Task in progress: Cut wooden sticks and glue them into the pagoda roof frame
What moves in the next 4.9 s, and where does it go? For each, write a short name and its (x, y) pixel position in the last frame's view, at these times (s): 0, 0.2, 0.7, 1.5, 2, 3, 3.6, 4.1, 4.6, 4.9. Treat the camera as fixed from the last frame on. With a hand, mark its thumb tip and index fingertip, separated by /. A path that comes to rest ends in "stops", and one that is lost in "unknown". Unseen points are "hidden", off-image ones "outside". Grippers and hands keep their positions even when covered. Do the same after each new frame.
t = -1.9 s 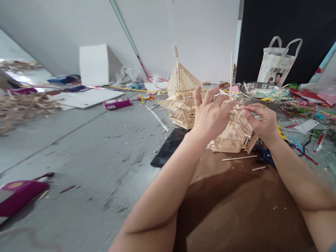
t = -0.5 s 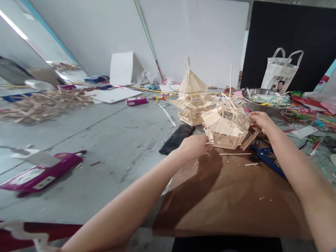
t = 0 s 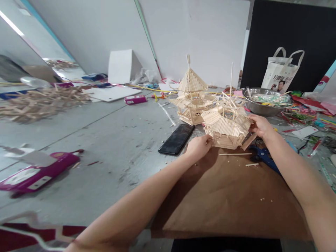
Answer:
hexagonal stick pagoda section with center pole: (227, 126) (226, 126) (221, 128) (218, 130) (214, 125) stops
short wooden stick: (252, 165) (252, 165) (252, 165) (252, 165) (242, 147) (218, 104) (200, 119) (211, 150) (221, 180) (221, 180)
long wooden stick: (235, 154) (235, 154) (235, 154) (235, 154) (235, 154) (235, 154) (235, 154) (221, 164) (235, 147) (231, 123)
left hand: (146, 145)/(145, 145) (144, 143)/(144, 145) (139, 139)/(138, 142) (138, 137)/(137, 137) (138, 136)/(138, 136) (157, 115)/(156, 110) (149, 119)/(147, 125) (171, 183)/(173, 185) (164, 156)/(161, 160) (140, 115)/(143, 117)
right hand: (180, 122)/(181, 121) (180, 124)/(181, 122) (182, 134)/(182, 133) (179, 158)/(179, 156) (187, 167)/(182, 170) (165, 110)/(166, 109) (178, 136)/(178, 138) (176, 166)/(177, 167) (188, 152)/(188, 156) (187, 129)/(186, 130)

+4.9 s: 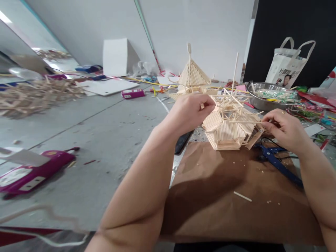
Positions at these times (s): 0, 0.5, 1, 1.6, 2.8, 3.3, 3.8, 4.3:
long wooden stick: (247, 122) (233, 108) (232, 108) (232, 108) (232, 108) (233, 108) (252, 123) (262, 147)
left hand: (145, 112)/(147, 114) (152, 116)/(155, 108) (156, 114)/(156, 112) (156, 113)/(156, 113) (156, 113)/(156, 113) (157, 115)/(157, 113) (182, 128)/(180, 126) (188, 146)/(184, 155)
right hand: (196, 127)/(195, 129) (185, 115)/(182, 117) (182, 114)/(181, 116) (179, 114)/(178, 114) (178, 113)/(178, 115) (177, 113)/(179, 115) (184, 127)/(183, 129) (194, 148)/(193, 149)

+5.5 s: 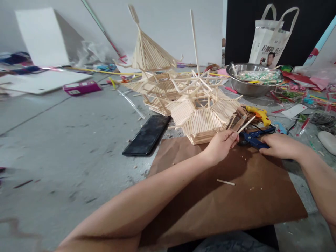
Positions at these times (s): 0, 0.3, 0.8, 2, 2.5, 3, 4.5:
long wooden stick: (244, 127) (247, 126) (252, 128) (242, 118) (245, 121) (245, 122) (248, 126)
blue cutter: (257, 141) (270, 131) (278, 110) (252, 126) (248, 132) (249, 134) (248, 138)
right hand: (193, 152)/(195, 152) (206, 146)/(208, 144) (212, 127)/(209, 131) (191, 145)/(184, 128) (192, 148)/(181, 132) (188, 149)/(180, 135) (182, 150)/(180, 138)

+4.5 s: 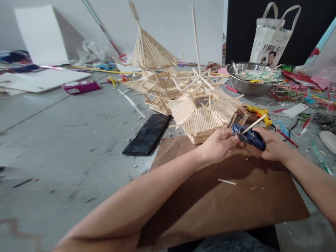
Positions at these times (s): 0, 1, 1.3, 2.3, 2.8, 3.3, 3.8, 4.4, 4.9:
long wooden stick: (253, 125) (253, 127) (251, 123) (253, 128) (257, 128) (258, 130) (251, 132) (243, 141) (242, 143)
blue cutter: (251, 137) (252, 138) (251, 136) (252, 139) (254, 137) (279, 107) (286, 124) stops
left hand: (179, 139)/(173, 150) (180, 143)/(173, 152) (178, 138)/(175, 145) (179, 143)/(173, 152) (183, 143)/(174, 153) (183, 141)/(178, 148) (174, 142)/(174, 149) (176, 145)/(174, 152) (174, 146)/(171, 154)
right hand: (184, 150)/(181, 137) (182, 152)/(182, 136) (183, 150)/(180, 137) (182, 153)/(180, 140) (185, 148)/(180, 130) (205, 123)/(213, 105) (213, 117)/(222, 112) (179, 145)/(180, 143) (179, 144)/(184, 148)

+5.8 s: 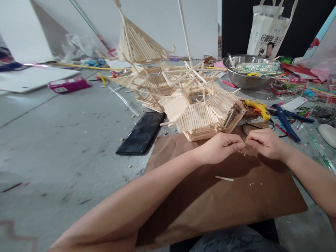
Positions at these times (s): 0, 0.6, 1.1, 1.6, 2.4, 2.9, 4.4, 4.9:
long wooden stick: (245, 144) (247, 122) (230, 74) (211, 73) (212, 74) (214, 77) (230, 140) (230, 140)
short wooden stick piece: hidden (247, 133) (247, 133) (247, 133) (247, 133) (247, 133) (253, 137) (209, 67)
left hand: (177, 149)/(173, 157) (167, 140)/(173, 119) (111, 98)/(109, 71) (119, 98)/(117, 84) (121, 92)/(120, 92) (123, 96)/(122, 91) (161, 172)/(159, 171) (104, 102)/(105, 86)
right hand: (179, 145)/(181, 150) (180, 138)/(175, 131) (160, 93)/(160, 94) (142, 91)/(141, 91) (139, 93)/(139, 88) (143, 95)/(141, 94) (190, 144)/(186, 146) (135, 94)/(139, 96)

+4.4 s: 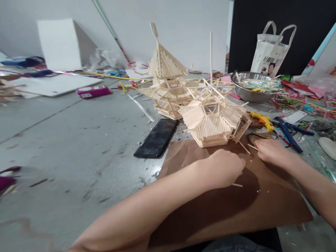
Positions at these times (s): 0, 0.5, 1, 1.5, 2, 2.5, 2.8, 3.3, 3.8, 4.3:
short wooden stick piece: (253, 147) (216, 94) (210, 94) (210, 96) (212, 96) stops
left hand: (170, 176)/(169, 176) (130, 113)/(132, 101) (136, 111)/(137, 101) (138, 108)/(138, 103) (138, 103)/(138, 106) (140, 104)/(139, 106) stops
right hand: (196, 152)/(192, 154) (155, 108)/(157, 109) (147, 105)/(148, 107) (146, 105)/(148, 105) (149, 105)/(152, 105) (151, 105)/(153, 105) stops

